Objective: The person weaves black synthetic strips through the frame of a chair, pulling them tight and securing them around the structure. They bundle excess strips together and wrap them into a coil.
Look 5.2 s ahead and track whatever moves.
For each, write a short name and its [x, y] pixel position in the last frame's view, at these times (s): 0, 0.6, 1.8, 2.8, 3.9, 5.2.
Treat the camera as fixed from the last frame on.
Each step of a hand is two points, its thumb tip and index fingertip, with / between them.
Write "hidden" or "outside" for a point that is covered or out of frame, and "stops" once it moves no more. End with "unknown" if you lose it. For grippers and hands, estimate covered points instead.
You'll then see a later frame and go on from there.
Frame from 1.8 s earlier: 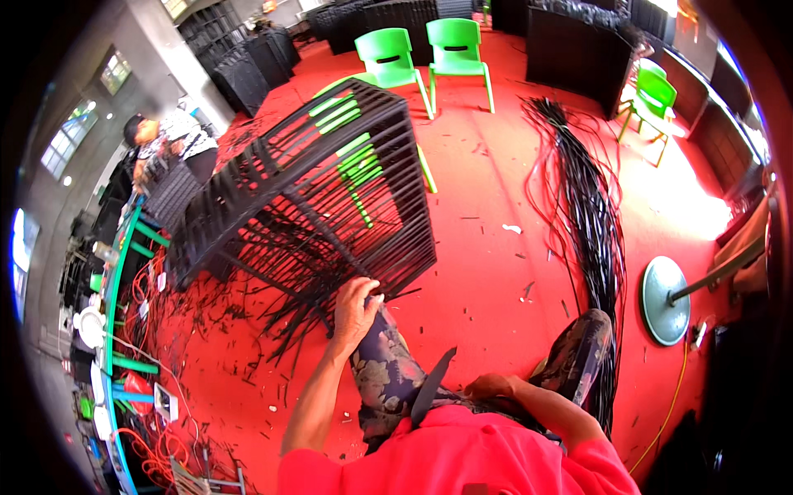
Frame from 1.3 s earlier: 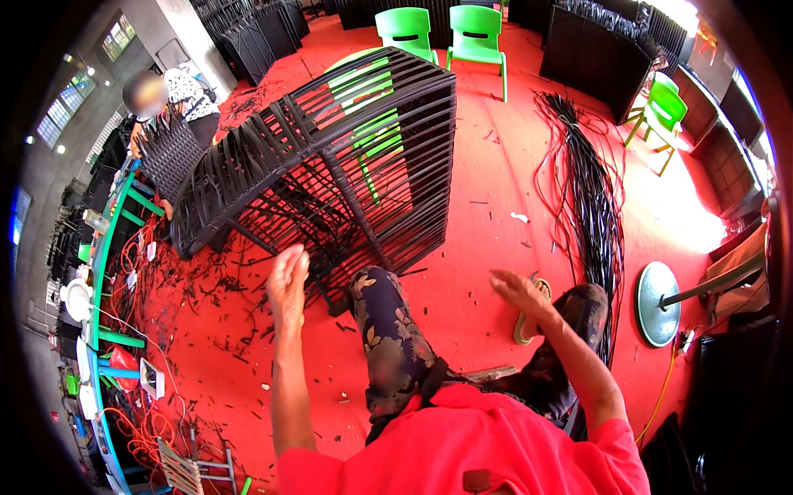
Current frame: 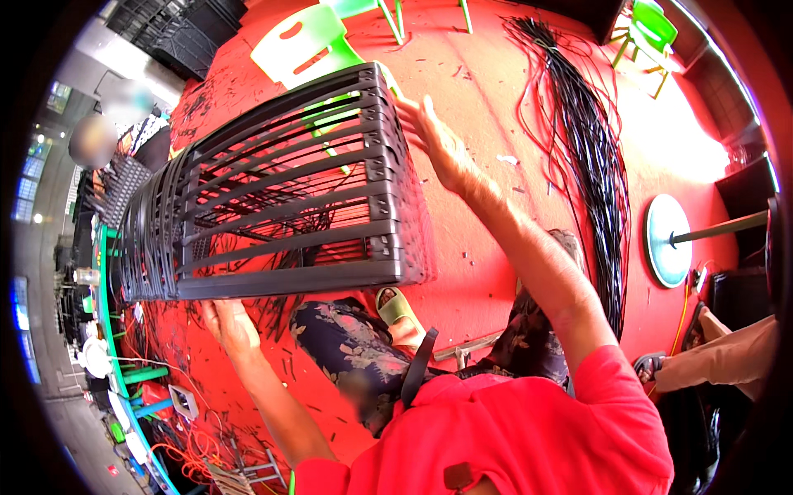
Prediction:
black woven chair frame: [285, 198] [306, 196] [300, 336] [428, 236] [419, 231] [475, 160]
left hand: [212, 294]/[212, 278] [184, 157]/[195, 143] [167, 382]/[209, 406] outside/[389, 353] [260, 267]/[326, 299] [419, 265]/[404, 239]
right hand: [429, 108]/[398, 110] [449, 209]/[434, 205] [436, 270]/[425, 281] [562, 254]/[554, 243] [560, 255]/[545, 246] [617, 226]/[589, 197]

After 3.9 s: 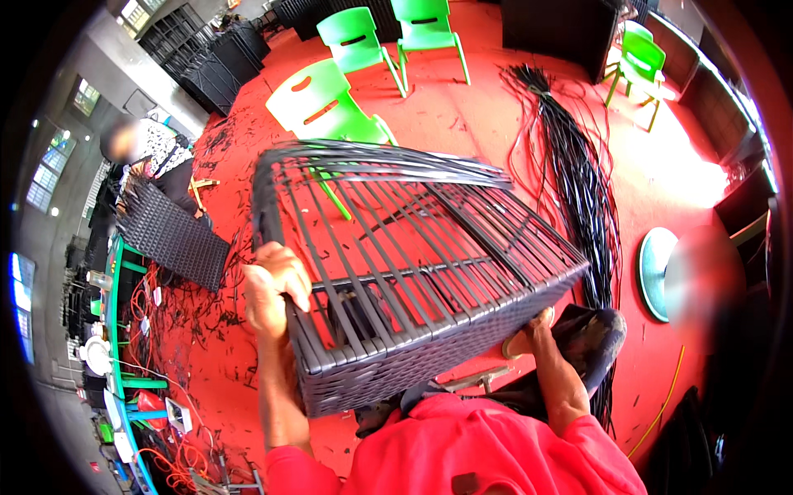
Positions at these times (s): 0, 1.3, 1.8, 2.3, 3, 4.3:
black woven chair frame: [403, 272] [424, 215] [448, 218] [463, 223] [381, 308] [385, 300]
bunch of black weaving strips: hidden [378, 151] [378, 151] [378, 151] [378, 151] [332, 113]
left hand: [248, 270]/[296, 306] [366, 286]/[361, 268] [353, 273]/[359, 262] [365, 256]/[381, 236] [371, 264]/[317, 169] [376, 152]/[360, 115]
right hand: [548, 297]/[534, 289] [579, 258]/[555, 235] [581, 258]/[558, 232] [559, 306]/[558, 282] [603, 244]/[602, 199] [360, 83]/[336, 58]

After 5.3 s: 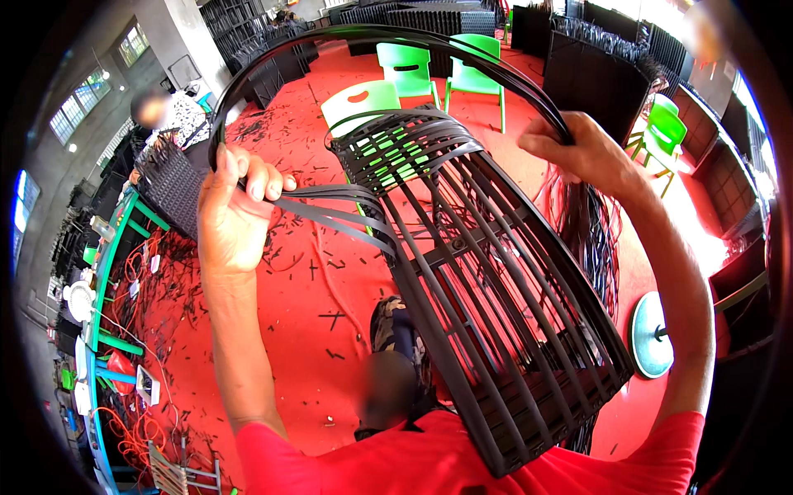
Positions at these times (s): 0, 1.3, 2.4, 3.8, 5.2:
black woven chair frame: [483, 278] [485, 287] [461, 291] [451, 198] [546, 240]
bunch of black weaving strips: [372, 35] [279, 98] [290, 90] hidden hidden
left hand: [226, 153]/[236, 172] [181, 155]/[197, 176] [255, 114]/[280, 127] [253, 224]/[268, 216] [581, 353]/[592, 287]
right hand: [536, 137]/[541, 143] [401, 232]/[395, 195] [389, 120]/outside [638, 171]/[617, 170] [597, 333]/[581, 318]

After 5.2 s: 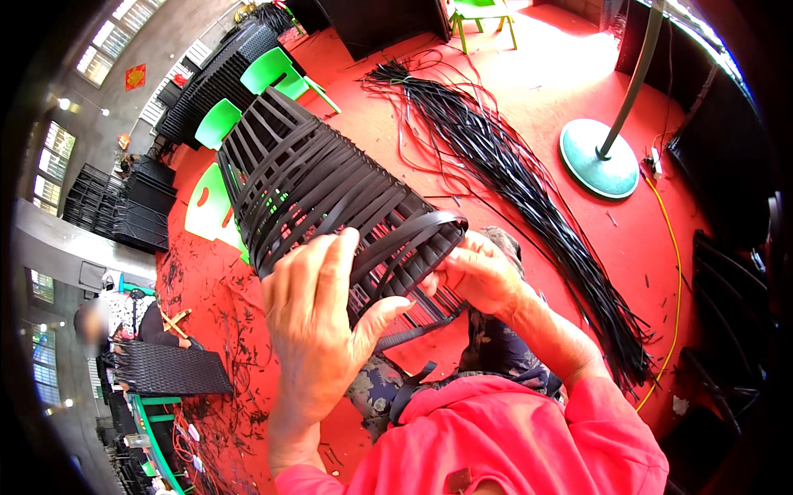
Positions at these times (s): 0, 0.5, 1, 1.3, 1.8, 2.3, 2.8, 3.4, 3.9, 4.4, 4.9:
bunch of black weaving strips: [403, 238] [392, 248] [367, 236] [347, 241] [286, 255] [333, 238] [324, 255] [244, 253] [129, 392] [141, 338] [266, 111]
left hand: [404, 307]/[346, 247] [356, 289]/[349, 261] [383, 291]/[357, 236] [327, 306]/[323, 267] [229, 306]/[218, 296] [317, 291]/[302, 258] [296, 301]/[284, 267] [197, 357]/[190, 352] [43, 281]/[52, 274] [134, 172]/[136, 157] [157, 273]/[155, 273]
right hand: [452, 251]/[424, 250] [447, 262]/[427, 231] [401, 238]/[391, 220] [388, 233]/[382, 218] [370, 223]/[369, 214] [372, 201]/[367, 194] [362, 291]/[284, 196] [317, 180]/[313, 174] [310, 217]/[261, 141] [145, 191]/[122, 128] [366, 30]/[381, 69]

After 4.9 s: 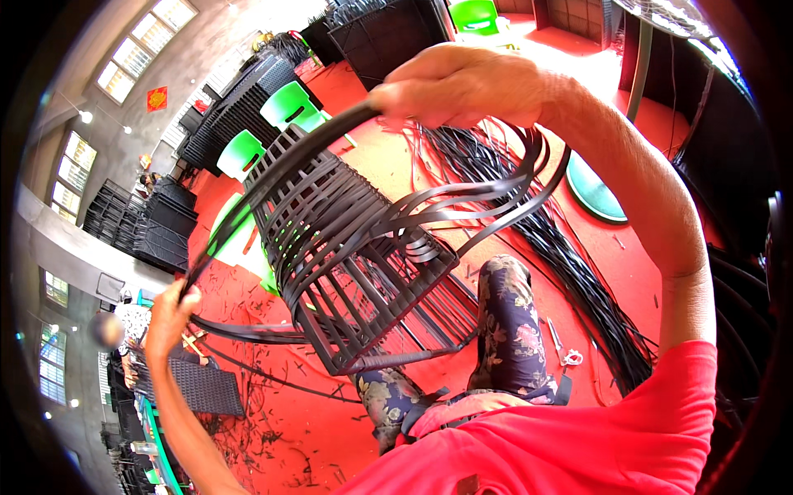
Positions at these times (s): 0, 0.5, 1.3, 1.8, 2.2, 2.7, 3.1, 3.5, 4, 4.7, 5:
black woven chair frame: [359, 247] [359, 247] [359, 247] [359, 247] [359, 247] [364, 248] [348, 242] [343, 242] [340, 242] [330, 237] [318, 241]
bunch of black weaving strips: [297, 155] [545, 189] [557, 195] [517, 160] [576, 54] [520, 21] [502, 10] outside [519, 0] [538, 8] [527, 7]
left hand: [189, 290]/[185, 290] [367, 256]/[369, 239] [448, 385]/[442, 373] [452, 186]/[493, 130] [444, 43]/[431, 51] [402, 120]/[403, 132] [394, 135]/[399, 141] [391, 140]/[395, 146] [401, 142]/[404, 149] [410, 145]/[410, 150] [410, 147]/[409, 150]
right hand: [383, 98]/[396, 128] [591, 140]/[592, 145] [608, 147]/[608, 147] [533, 164]/[523, 144] [529, 247]/[540, 222] [421, 273]/[412, 250] [402, 285]/[417, 232] [403, 273]/[410, 239] [401, 270]/[407, 234] [390, 268]/[393, 239] [386, 281]/[386, 248]

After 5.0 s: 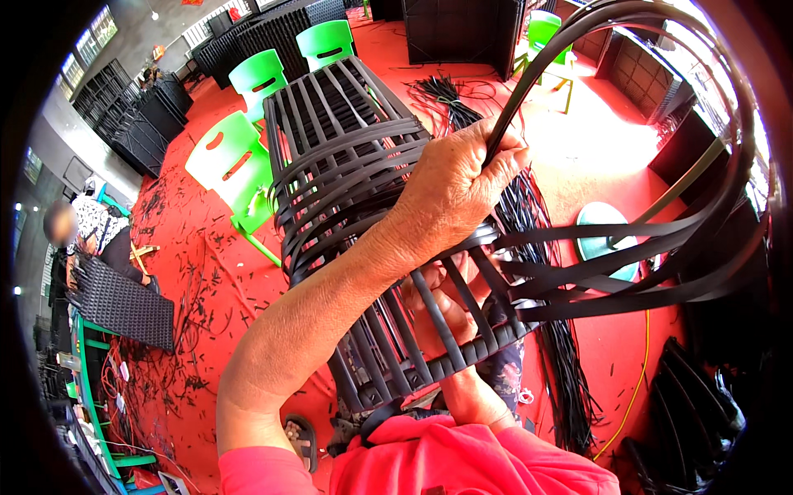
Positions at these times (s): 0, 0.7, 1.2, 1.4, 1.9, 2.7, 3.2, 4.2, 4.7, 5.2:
black woven chair frame: [382, 229] [394, 225] [402, 227] [403, 229] [404, 242] [413, 270] [408, 257] [394, 233] [394, 221] [398, 221]
bunch of black weaving strips: [719, 124] [713, 121] [667, 118] [674, 108] [525, 20] [560, 43] [401, 73] [301, 260] [308, 259] [325, 271]
left hand: [525, 156]/[516, 157] [526, 148]/[508, 167] [521, 173]/[487, 186] [524, 187]/[488, 198] [467, 180]/[448, 210] [476, 277]/[451, 288] [462, 269]/[465, 242] [464, 263]/[474, 239] [461, 263]/[471, 249] [468, 276]/[477, 255]
right hand: [431, 298]/[440, 257] [498, 248]/[477, 258] [476, 242]/[447, 219] [476, 232]/[441, 216] [465, 247]/[446, 228] [486, 273]/[455, 257] [496, 239]/[474, 230] [487, 249]/[469, 256] [479, 240]/[454, 246] [495, 241]/[454, 241]

